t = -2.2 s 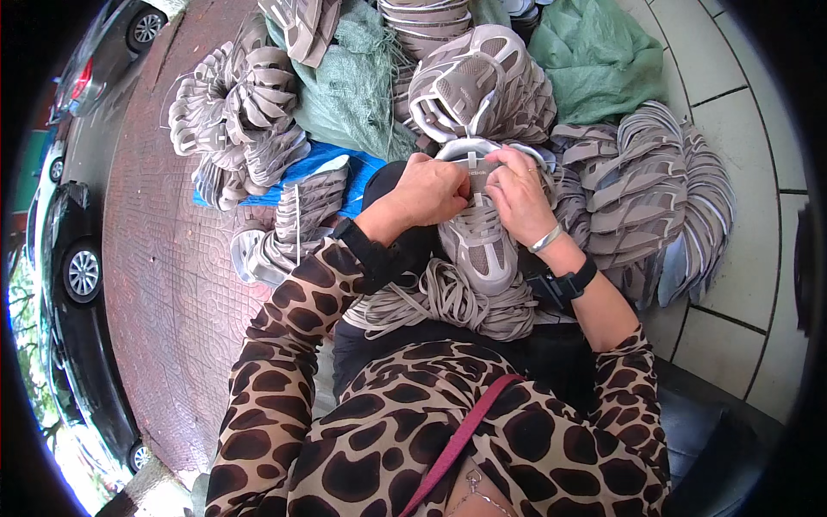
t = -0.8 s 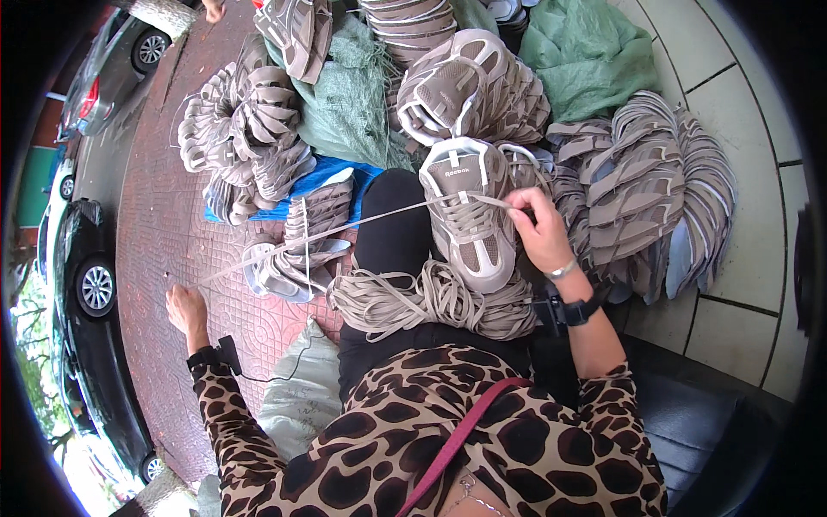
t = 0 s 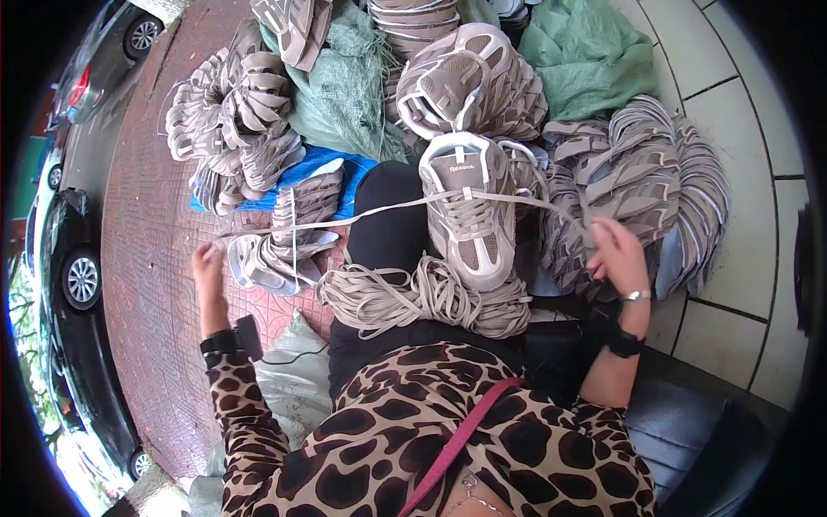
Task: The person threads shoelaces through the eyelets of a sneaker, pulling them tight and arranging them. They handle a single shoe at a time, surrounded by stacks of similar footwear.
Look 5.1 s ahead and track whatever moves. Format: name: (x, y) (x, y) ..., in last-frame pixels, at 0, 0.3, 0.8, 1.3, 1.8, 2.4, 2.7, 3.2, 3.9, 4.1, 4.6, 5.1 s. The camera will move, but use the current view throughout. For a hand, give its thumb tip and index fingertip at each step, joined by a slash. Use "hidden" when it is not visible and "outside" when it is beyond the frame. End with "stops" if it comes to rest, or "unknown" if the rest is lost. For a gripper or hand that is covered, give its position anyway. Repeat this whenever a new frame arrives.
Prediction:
left hand: (221, 248)/(210, 236) (419, 208)/(420, 182) (444, 197)/(436, 187) (447, 192)/(433, 197) (443, 204)/(429, 221) (276, 243)/(274, 248) (219, 272)/(218, 272) (215, 279)/(223, 270) (408, 182)/(410, 174) (422, 195)/(419, 193) (437, 201)/(432, 200) (438, 199)/(436, 194)
right hand: (606, 230)/(597, 228) (500, 168)/(496, 165) (495, 194)/(496, 193) (490, 188)/(495, 188) (485, 191)/(485, 179) (551, 221)/(548, 217) (653, 202)/(651, 197) (729, 273)/(730, 262) (510, 190)/(515, 190) (505, 186)/(512, 186) (502, 190)/(510, 189) (501, 194)/(506, 180)

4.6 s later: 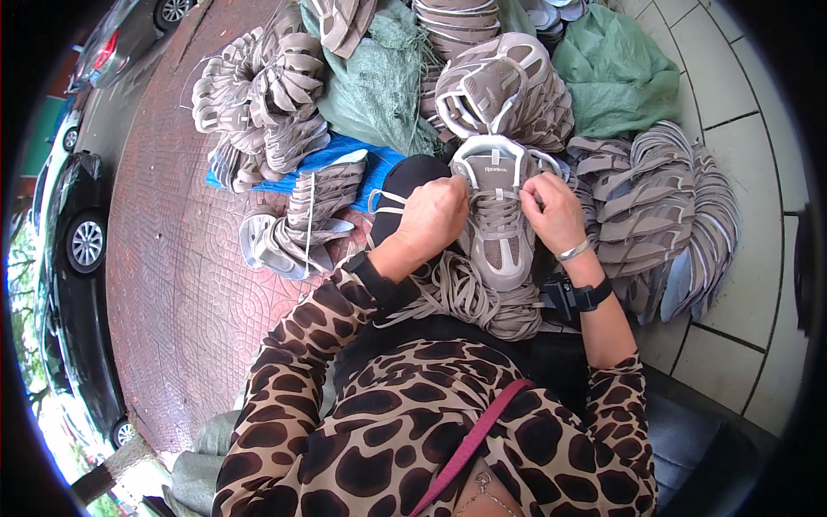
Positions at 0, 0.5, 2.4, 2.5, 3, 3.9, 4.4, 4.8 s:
left hand: (462, 199)/(457, 197) (463, 197)/(461, 192) (463, 180)/(456, 176) (465, 179)/(459, 174) (460, 197)/(450, 190) (507, 164)/(501, 139) (493, 101)/(499, 117) (493, 35)/(512, 55)
right hand: (526, 194)/(534, 195) (524, 198)/(530, 186) (540, 46)/(526, 58) (539, 46)/(525, 59) (530, 44)/(518, 57) (524, 40)/(513, 54) (521, 20)/(507, 32) (535, 83)/(527, 95)

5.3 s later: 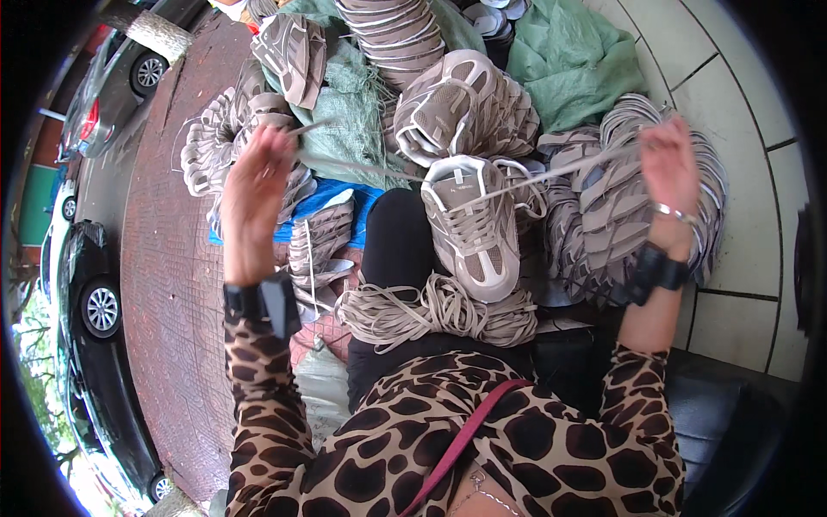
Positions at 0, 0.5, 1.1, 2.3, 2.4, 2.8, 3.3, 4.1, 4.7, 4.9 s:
left hand: (261, 141)/(270, 129) (315, 222)/(312, 214) (424, 207)/(420, 211) (441, 214)/(443, 194) (438, 215)/(445, 195) (448, 190)/(447, 194) (440, 76)/(449, 82) (351, 182)/(357, 184) (477, 193)/(473, 186) (478, 195)/(477, 187)
right hand: (685, 132)/(674, 123) (592, 180)/(583, 170) (507, 194)/(510, 194) (492, 190)/(488, 174) (493, 197)/(486, 180) (472, 166)/(472, 167) (446, 88)/(440, 99) (581, 147)/(575, 137) (490, 179)/(495, 171) (485, 180)/(488, 173)

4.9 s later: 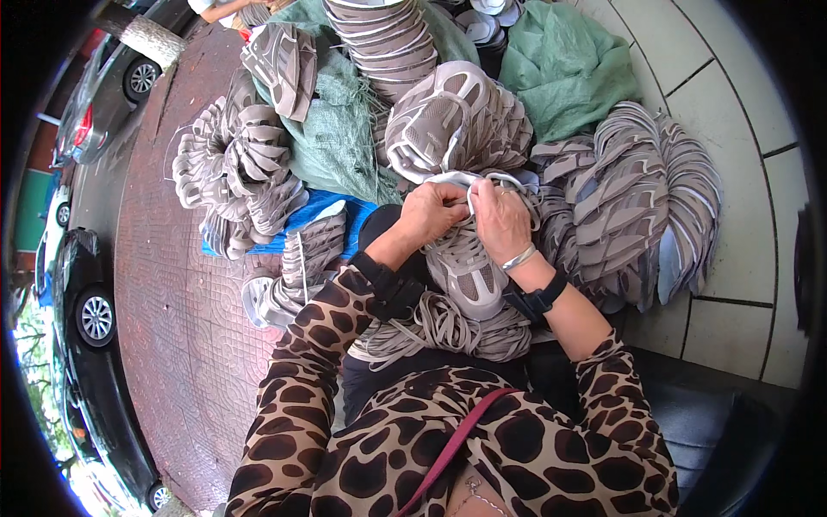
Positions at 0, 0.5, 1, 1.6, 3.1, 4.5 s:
left hand: (468, 211)/(468, 202) (465, 211)/(467, 204) (464, 212)/(466, 207) (365, 188)/(363, 193) (420, 235)/(416, 234) (371, 179)/(364, 174)
right hand: (476, 197)/(479, 189) (479, 199)/(479, 184) (476, 199)/(478, 186) (494, 201)/(487, 195) (464, 248)/(466, 244) (451, 240)/(450, 236)

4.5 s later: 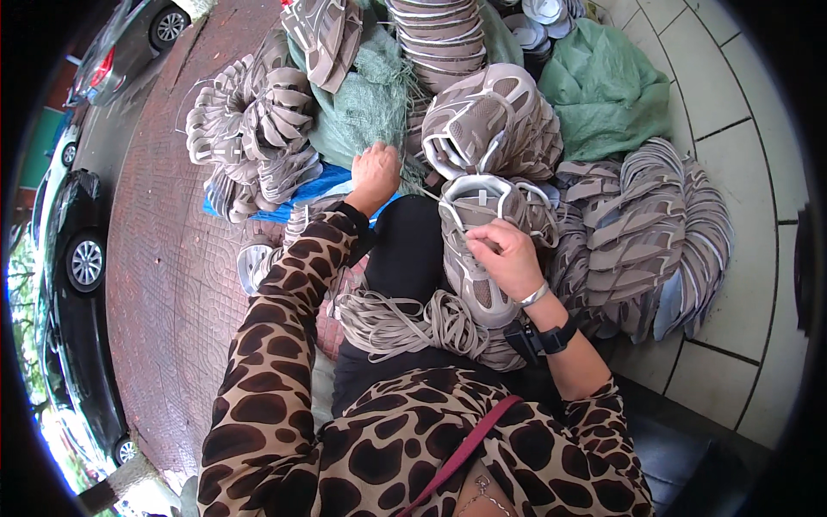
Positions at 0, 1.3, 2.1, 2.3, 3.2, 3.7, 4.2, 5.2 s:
laced beige sneaker upper: (482, 252) (493, 205) (552, 253) (537, 268) (525, 256) (514, 260) (514, 260) hidden
flat beige shoelace: (474, 249) hidden (564, 260) (564, 260) (564, 260) (564, 260) (564, 260) hidden
nested stack of unlaced sneaker uppers: (491, 124) (491, 124) (513, 125) (522, 149) (472, 139) (468, 147) (496, 126) (458, 77)
nested stack of laced sneaker uppers: (539, 213) (539, 213) (541, 277) (535, 291) (532, 233) (520, 231) (520, 231) (542, 181)
left hand: (396, 164)/(390, 157) (497, 245)/(492, 225) (526, 190)/(526, 152) (543, 123)/(525, 78) (432, 135)/(405, 109) (417, 141)/(403, 128) (426, 150)/(436, 95) (448, 144)/(513, 131)
right hand: (473, 243)/(472, 238) (563, 249)/(529, 235) (588, 254)/(581, 232) (579, 268)/(579, 255) (571, 241)/(571, 235) (540, 149)/(528, 164) (572, 133)/(566, 121) (544, 245)/(539, 234)

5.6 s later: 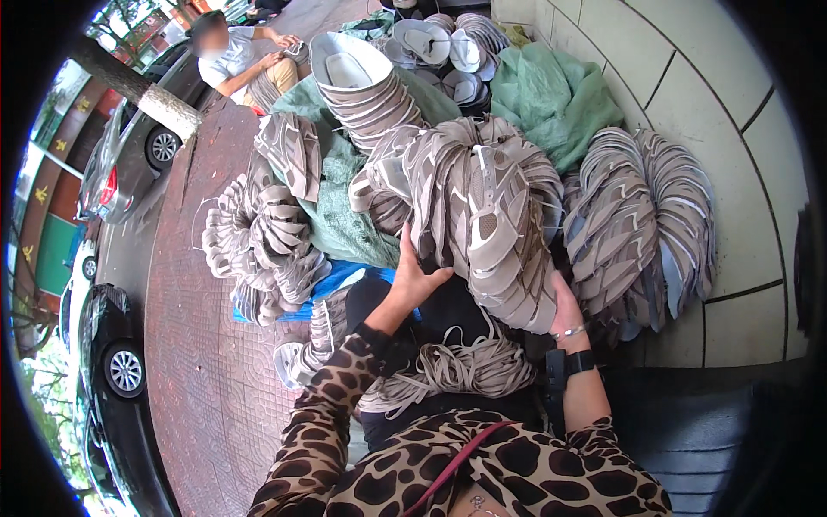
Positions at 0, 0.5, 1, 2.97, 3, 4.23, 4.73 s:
nested stack of unlaced sneaker uppers: (382, 178) hidden hidden (481, 294) (481, 295) (450, 322) (450, 322)
nested stack of laced sneaker uppers: (485, 220) (468, 196) (470, 176) (388, 191) (390, 193) (372, 262) (372, 262)
flat beige shoelace: hidden hidden hidden hidden hidden (489, 370) (542, 415)
left hand: (449, 267)/(405, 220) (363, 190)/(348, 160) (462, 240)/(487, 218) (331, 240)/(340, 227) (336, 247)/(343, 233) (466, 369)/(474, 345) (412, 443)/(409, 461)
right hand: (553, 275)/(542, 261) (534, 259)/(531, 245) (508, 258)/(506, 244) (504, 355)/(483, 350) (505, 357)/(482, 353) (511, 370)/(511, 372) unknown

